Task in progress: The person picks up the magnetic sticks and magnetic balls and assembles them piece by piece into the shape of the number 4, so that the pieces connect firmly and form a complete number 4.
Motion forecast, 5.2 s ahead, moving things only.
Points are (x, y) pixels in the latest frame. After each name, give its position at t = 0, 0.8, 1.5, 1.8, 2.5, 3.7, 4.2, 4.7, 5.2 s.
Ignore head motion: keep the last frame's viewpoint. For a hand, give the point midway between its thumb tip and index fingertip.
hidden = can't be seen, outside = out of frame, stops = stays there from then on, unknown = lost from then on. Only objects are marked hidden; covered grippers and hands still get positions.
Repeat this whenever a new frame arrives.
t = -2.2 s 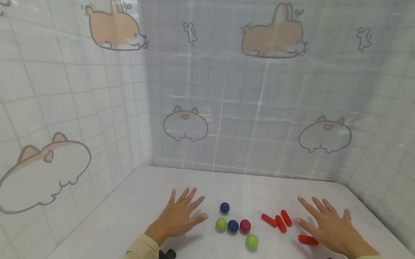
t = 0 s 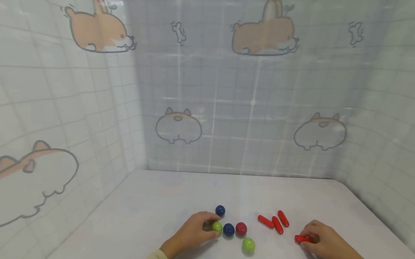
green magnetic ball: (217, 227) (216, 224) (217, 219) (215, 218) (213, 218) (220, 223) stops
red magnetic stick: (303, 240) (290, 225) (274, 215) (263, 211) (253, 217) (242, 226) stops
left hand: (216, 230) (213, 226) (213, 219) (212, 219) (214, 219) (219, 225) (220, 225) stops
right hand: (296, 244) (281, 229) (265, 217) (255, 214) (243, 220) (232, 228) stops

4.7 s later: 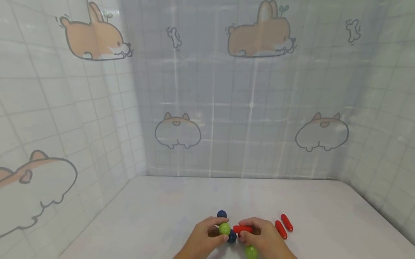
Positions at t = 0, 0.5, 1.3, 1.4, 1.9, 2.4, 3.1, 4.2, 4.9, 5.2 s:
green magnetic ball: (224, 229) (225, 230) (225, 231) (225, 231) (225, 232) (224, 233) (219, 232) (218, 223) (217, 218) (215, 219)
green magnetic ball: (251, 252) (251, 252) (251, 252) (251, 252) (251, 252) (251, 252) (251, 252) (248, 257) (246, 245) (244, 243)
red magnetic stick: (243, 229) (242, 230) (242, 230) (242, 231) (241, 231) (239, 232) (235, 234) (233, 228) (223, 235) (221, 235)
left hand: (224, 232) (224, 232) (224, 234) (225, 234) (225, 235) (223, 236) (219, 235) (214, 222) (212, 214) (212, 215)
right hand: (234, 232) (233, 233) (232, 234) (232, 234) (231, 235) (234, 234) (243, 247) (238, 258) (236, 246) (234, 245)

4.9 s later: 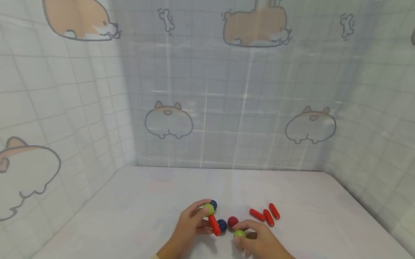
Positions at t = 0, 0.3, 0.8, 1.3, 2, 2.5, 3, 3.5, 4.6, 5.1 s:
green magnetic ball: (239, 236) (237, 234) (235, 233) (232, 234) (229, 239) (225, 245) (223, 248) stops
left hand: (204, 206) (204, 206) (206, 210) (207, 212) (209, 212) (208, 214) (209, 215) stops
right hand: (227, 236) (226, 234) (226, 232) (224, 236) (221, 240) (217, 247) stops

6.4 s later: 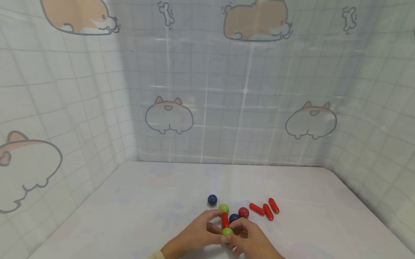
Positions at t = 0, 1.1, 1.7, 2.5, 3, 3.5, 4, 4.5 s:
red magnetic stick: (274, 206) (274, 206) (274, 206) (272, 203) (279, 205) (278, 203) (276, 212) (263, 215)
left hand: (222, 227) (224, 234) stops
right hand: (221, 235) (231, 228) (270, 202) (268, 204) (275, 208) (273, 207) (270, 213) (258, 217)

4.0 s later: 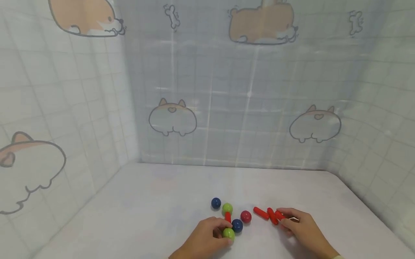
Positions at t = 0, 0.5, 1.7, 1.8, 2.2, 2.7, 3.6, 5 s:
red magnetic stick: (281, 217) (268, 220) (248, 234) (247, 235) stops
right hand: (275, 217) (262, 221) (241, 237) (238, 238) (238, 238) (237, 237) (243, 226) (232, 222)

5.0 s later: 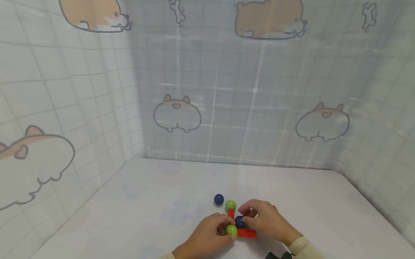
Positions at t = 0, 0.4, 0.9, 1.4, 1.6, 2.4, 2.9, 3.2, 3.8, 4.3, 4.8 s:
dark blue magnetic ball: (240, 222) (239, 222) (240, 221) (240, 220) (243, 218) (260, 221) (265, 224) (266, 226) (268, 228) (263, 234) (263, 233)
dark red magnetic ball: hidden hidden hidden hidden hidden (254, 224) (251, 224) (251, 224) (251, 224) (250, 218) (244, 199)
right hand: (235, 219) (233, 224) (232, 225) (233, 221) (235, 219) (252, 220) (258, 225) (258, 228) (259, 230) (254, 238) (255, 237)

